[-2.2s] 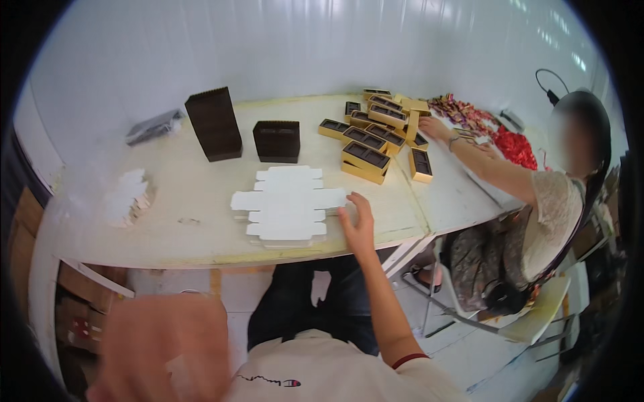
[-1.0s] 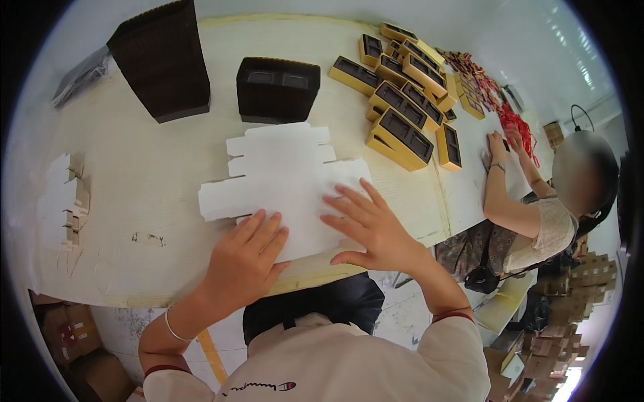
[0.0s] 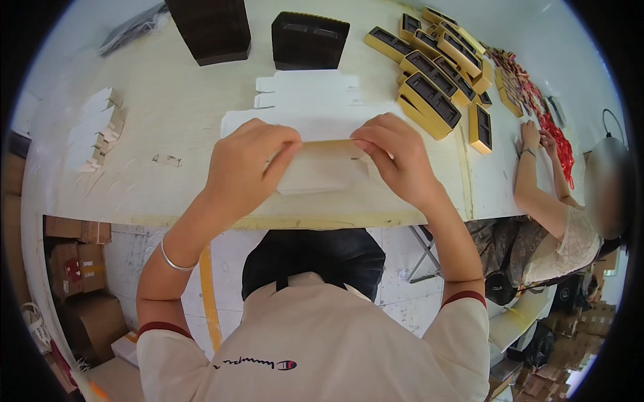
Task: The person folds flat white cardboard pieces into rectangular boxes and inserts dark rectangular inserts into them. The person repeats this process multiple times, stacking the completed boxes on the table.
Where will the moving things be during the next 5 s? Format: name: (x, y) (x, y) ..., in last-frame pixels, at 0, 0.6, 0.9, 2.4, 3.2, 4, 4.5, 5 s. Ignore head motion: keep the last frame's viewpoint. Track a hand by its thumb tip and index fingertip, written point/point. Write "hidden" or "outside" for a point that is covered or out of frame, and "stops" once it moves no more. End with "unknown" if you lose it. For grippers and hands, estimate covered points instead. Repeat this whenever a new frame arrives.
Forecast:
white and gold cardboard box: (314, 136) (316, 138) (313, 139) (331, 134) (310, 124) (304, 141) (308, 137) (311, 135)
left hand: (295, 148)/(292, 144) (300, 155)/(296, 149) (301, 176)/(300, 165) (313, 138)/(324, 113) (289, 153)/(294, 146) (281, 149)/(299, 141) (299, 190)/(301, 168) (309, 180)/(304, 173)
right hand: (359, 152)/(358, 142) (345, 165)/(347, 153) (349, 176)/(344, 162) (351, 165)/(350, 161) (342, 144)/(331, 138) (335, 178)/(326, 160) (312, 181)/(319, 168) (346, 209)/(322, 170)

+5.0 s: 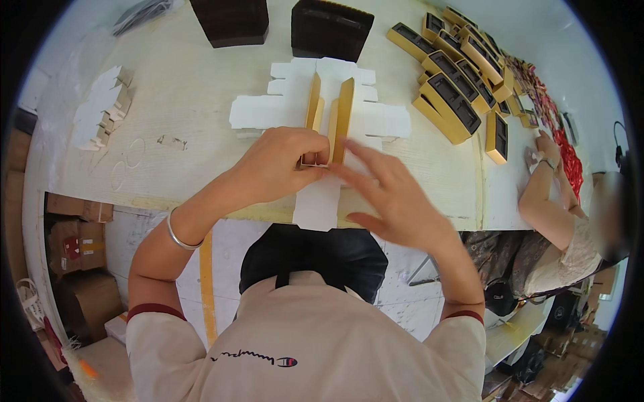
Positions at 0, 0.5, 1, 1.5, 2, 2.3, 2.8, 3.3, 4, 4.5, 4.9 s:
white and gold cardboard box: (326, 126) (332, 120) (332, 133) (323, 91) (326, 134) (325, 132) (318, 119) (318, 117) (317, 114) stops
left hand: (321, 173)/(316, 165) (325, 157)/(324, 142) (299, 172)/(299, 163) (271, 120)/(279, 99) (306, 176)/(308, 159) (302, 176)/(300, 158) (326, 168)/(326, 160) (311, 160)/(316, 151) (316, 163)/(319, 149) (317, 162)/(317, 152) (318, 163)/(311, 153)
right hand: (356, 207)/(336, 164) (337, 169)/(337, 154) (367, 150)/(356, 133) (369, 133)/(374, 111) (366, 220)/(358, 181) (368, 173)/(355, 155) (344, 175)/(343, 155) (342, 167)/(343, 148) (340, 163)/(333, 134) (340, 161)/(328, 150) (332, 161)/(330, 157)

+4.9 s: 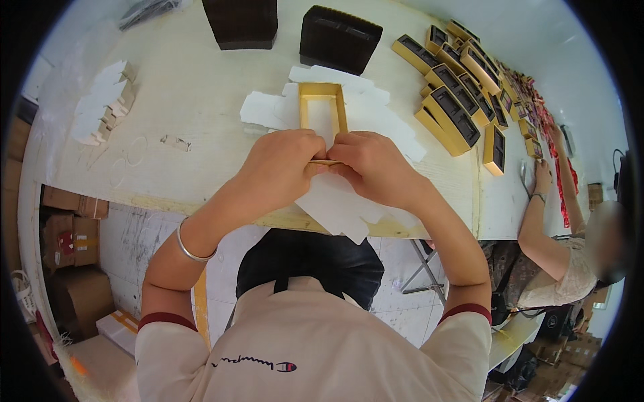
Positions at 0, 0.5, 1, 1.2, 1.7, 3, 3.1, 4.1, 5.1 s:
white and gold cardboard box: (323, 121) (333, 161) (336, 147) (338, 148) (348, 173) (333, 166) (334, 165) (493, 96) (493, 96)
dark plastic tray insert: (343, 22) (343, 22) (342, 12) outside (379, 158) (342, 155) (343, 155) (498, 92) (498, 92)
white and gold cardboard box: (340, 189) (340, 189) (340, 189) (340, 189) (340, 189) (340, 189) (340, 189) (341, 153) (329, 138)
left hand: (321, 171)/(315, 161) (304, 177)/(329, 112) (313, 176)/(316, 119) (317, 177)/(316, 113) (330, 187)/(340, 125) (332, 195)/(356, 133) (331, 196)/(356, 131) (305, 196)/(312, 174) (311, 170)/(310, 160)
right hand: (336, 169)/(333, 165) (415, 112)/(391, 91) (361, 40)/(371, 38) (385, 4)/(387, 12) (388, 126)/(389, 135) (357, 209)/(363, 162) (356, 206)/(364, 161) (395, 191)/(384, 170) (360, 177)/(360, 165)

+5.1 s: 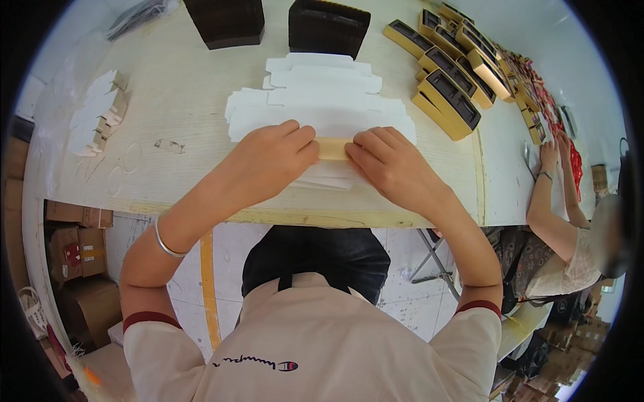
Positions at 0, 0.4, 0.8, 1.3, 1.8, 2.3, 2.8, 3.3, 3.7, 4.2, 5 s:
white and gold cardboard box: (324, 129) (333, 116) (348, 94) (320, 133) (320, 121) (310, 113) (309, 142) (324, 127) (323, 125) (332, 127) (328, 96)
left hand: (307, 163)/(305, 153) (313, 126)/(315, 106) (306, 123)/(300, 82) (320, 170)/(323, 150) (309, 167)/(308, 155) (298, 87)/(300, 68) (290, 150)/(309, 129) (321, 182)/(323, 157) (328, 171)/(316, 165) (328, 154)/(326, 139) (312, 150)/(329, 122)
right hand: (358, 167)/(357, 155) (361, 124)/(359, 126) (340, 216)/(339, 177) (369, 170)/(364, 159) (352, 163)/(346, 149) (348, 136)/(335, 131) (331, 185)/(337, 176) (332, 173)/(339, 152) (353, 196)/(335, 163) (338, 167)/(340, 156) (348, 153)/(356, 146)

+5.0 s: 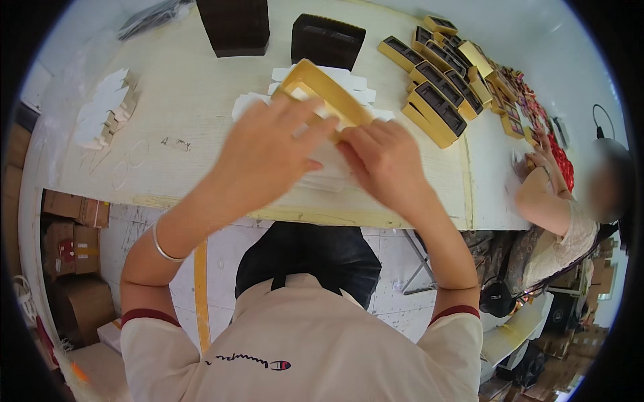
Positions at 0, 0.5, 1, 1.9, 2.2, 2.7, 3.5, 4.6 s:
white and gold cardboard box: (324, 104) (318, 149) (310, 136) (311, 138) (311, 138) (319, 144) (308, 125) (331, 149)
dark plastic tray insert: (329, 28) (329, 28) (329, 28) (329, 28) (329, 28) (329, 28) (332, 29) (328, 129)
left hand: (308, 152)/(324, 126) (295, 192)/(296, 171) (312, 182)/(309, 175) (312, 166)/(311, 148) (312, 186)/(305, 179) (310, 188)/(306, 180) (283, 157)/(287, 103) (301, 163)/(318, 105)
right hand: (341, 156)/(348, 149) (355, 185)/(335, 168) (331, 186)/(326, 167) (327, 179)/(328, 168) (326, 189)/(325, 179) (333, 113)/(328, 106) (356, 50)/(362, 50) (359, 151)/(353, 105)

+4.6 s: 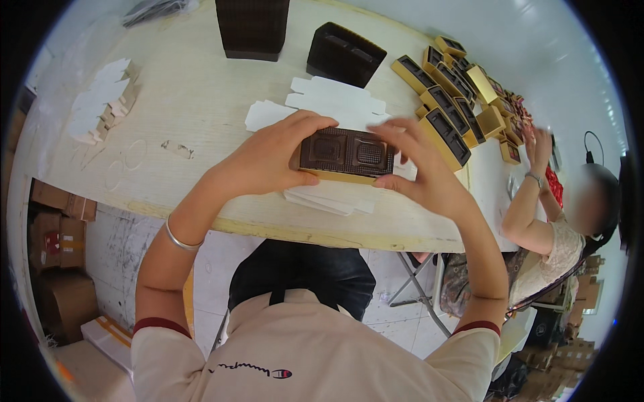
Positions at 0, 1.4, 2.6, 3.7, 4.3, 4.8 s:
white and gold cardboard box: (344, 171) (333, 179) (464, 91) stops
dark plastic tray insert: (347, 153) (338, 168) (467, 84) stops
white and gold cardboard box: (327, 186) (327, 186) (333, 154) (328, 146) (347, 99) (327, 172)
left hand: (313, 182)/(335, 125) (331, 201)/(344, 141) (295, 198)/(302, 162) (313, 172)/(306, 165) (333, 161)/(322, 112) (328, 152)/(322, 141)
right hand: (374, 177)/(373, 130) (364, 206)/(360, 170) (354, 205)/(357, 174) (355, 177)/(348, 165) (354, 159)/(357, 153) (365, 215)/(359, 201)

